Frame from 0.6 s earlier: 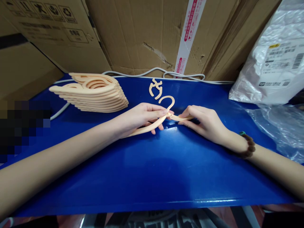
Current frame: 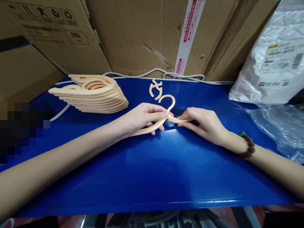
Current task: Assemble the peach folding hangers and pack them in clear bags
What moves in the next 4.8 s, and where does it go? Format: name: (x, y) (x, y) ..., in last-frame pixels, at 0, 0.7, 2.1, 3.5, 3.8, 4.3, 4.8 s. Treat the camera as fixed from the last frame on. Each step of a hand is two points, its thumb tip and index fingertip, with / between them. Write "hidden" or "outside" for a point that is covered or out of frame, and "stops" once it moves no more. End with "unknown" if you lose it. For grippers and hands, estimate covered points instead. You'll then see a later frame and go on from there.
peach folding hanger with hook: (170, 117) (170, 118) (168, 118) (172, 125) (174, 122) (180, 128) (188, 123)
left hand: (172, 116)/(174, 118) (172, 116)/(174, 119) (170, 114)/(170, 122) (172, 127)/(163, 131) (172, 126)/(167, 128) (175, 136)/(174, 130) (172, 138)/(169, 137)
right hand: (180, 125)/(181, 121) (180, 125)/(181, 123) (179, 128)/(177, 125) (178, 126)/(185, 121) (180, 122)/(183, 115) (182, 122)/(179, 119) (187, 114)/(183, 115)

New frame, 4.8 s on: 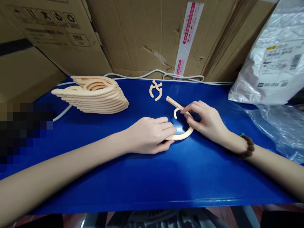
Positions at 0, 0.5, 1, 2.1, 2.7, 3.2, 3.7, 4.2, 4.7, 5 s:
peach folding hanger with hook: (188, 124) (186, 118) (187, 119) (180, 120) (190, 115) (197, 116) (193, 116) (196, 113) stops
small curved peach hanger extension: (159, 90) (159, 90) (159, 90) (157, 88) (158, 126) (158, 125) (161, 119) (164, 122) (165, 122) (164, 126)
left hand: (172, 138)/(168, 137) (172, 127)/(168, 125) (171, 126)/(170, 124) (161, 92)/(160, 85) (163, 127)/(158, 122) (161, 127)/(164, 117) (162, 120)/(169, 118) (167, 125)/(165, 120) (164, 123)/(166, 122) (169, 132)/(164, 125)
right hand: (186, 115)/(182, 115) (188, 112)/(181, 114) (187, 112)/(183, 112) (177, 133)/(175, 129) (180, 125)/(179, 123) (181, 133)/(181, 133) (182, 131)/(183, 131) (180, 132)/(179, 128) stops

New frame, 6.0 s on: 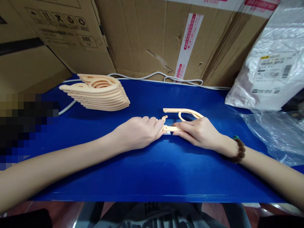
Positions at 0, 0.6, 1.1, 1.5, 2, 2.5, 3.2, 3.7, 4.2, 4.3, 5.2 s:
peach folding hanger with hook: (188, 118) (188, 117) (187, 117) (188, 116) (184, 117) (188, 116) (183, 113) (185, 118) (184, 116) (184, 116) (185, 113)
small curved peach hanger extension: (162, 125) (161, 126) (160, 126) (160, 127) (158, 129) (160, 127) (156, 122) (149, 112) (164, 113) (165, 114) (168, 118)
left hand: (164, 130)/(156, 125) (166, 131)/(155, 130) (163, 133)/(155, 131) (162, 133)/(153, 135) (163, 137)/(150, 137) (164, 130)/(154, 132) (162, 122)/(152, 124) (157, 130)/(159, 130) (158, 118)/(160, 117) (157, 117)/(159, 116) (159, 124)/(157, 117)
right hand: (177, 133)/(174, 127) (176, 134)/(174, 128) (176, 133)/(173, 127) (175, 132)/(172, 126) (174, 136)/(173, 131) (175, 132)/(175, 128) (188, 109)/(184, 114) (186, 106)/(179, 112) (181, 112)/(182, 114) (181, 112)/(182, 114) (183, 113)/(185, 113)

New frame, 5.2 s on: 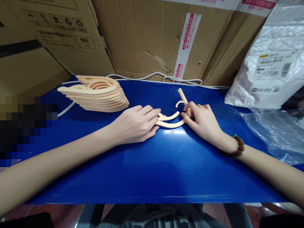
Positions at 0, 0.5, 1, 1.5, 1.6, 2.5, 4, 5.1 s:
peach folding hanger with hook: (184, 113) (181, 117) (178, 119) (177, 119) (178, 119) (175, 123) (162, 134) (156, 121)
small curved peach hanger extension: (168, 118) (170, 122) (169, 128) (168, 129) (168, 129) (168, 128) (172, 128) (165, 115)
small curved peach hanger extension: hidden hidden hidden hidden hidden hidden (163, 115) (196, 110)
left hand: (158, 125)/(157, 118) (161, 125)/(160, 120) (162, 126)/(161, 122) (162, 128)/(161, 123) (162, 129)/(160, 124) (162, 123)/(161, 123) (162, 133)/(162, 136) (156, 113)/(157, 113)
right hand: (182, 113)/(185, 113) (184, 117)/(182, 116) (184, 120)/(181, 119) (184, 119)/(183, 117) (184, 119)/(183, 117) (180, 121)/(182, 119) (166, 116)/(162, 114) (204, 99)/(202, 97)

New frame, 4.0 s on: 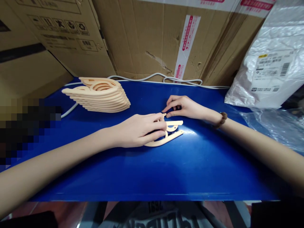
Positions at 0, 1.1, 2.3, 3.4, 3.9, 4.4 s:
peach folding hanger with hook: (162, 134) (157, 121) (161, 122) (164, 123) stops
small curved peach hanger extension: (173, 127) (166, 115) (167, 114) stops
small curved peach hanger extension: (164, 115) (196, 110) (198, 119) (187, 123) stops
left hand: (163, 133)/(163, 135) (157, 113)/(158, 113) (164, 131)/(162, 131) (168, 131)/(164, 132) (168, 130)/(167, 129) (167, 131)/(169, 130)
right hand: (167, 116)/(163, 114) (204, 99)/(202, 97) (188, 120)/(200, 123) (186, 124)/(183, 123) (183, 125)/(182, 127) (185, 126)/(182, 126)

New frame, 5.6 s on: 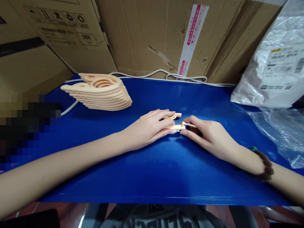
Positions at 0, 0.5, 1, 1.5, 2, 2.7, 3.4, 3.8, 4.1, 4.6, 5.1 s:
peach folding hanger with hook: (169, 123) (165, 120) (163, 120) (166, 117) (168, 120) stops
small curved peach hanger extension: (174, 117) (172, 111) (169, 110) (170, 110) (172, 111) (173, 112) (173, 113) stops
small curved peach hanger extension: (189, 125) (195, 120) (195, 122) (196, 117) (195, 120) (195, 122) (193, 123) (191, 124) (193, 124) (193, 126) (195, 126)
right hand: (182, 131)/(183, 127) (188, 123)/(185, 124) (188, 125)/(184, 125) (189, 122)/(187, 118) (187, 124)/(190, 129) (190, 124)/(190, 126) (189, 126)/(190, 126) (189, 126)/(190, 122) (189, 126)/(189, 127) (189, 127)/(188, 123) (190, 127)/(193, 129)

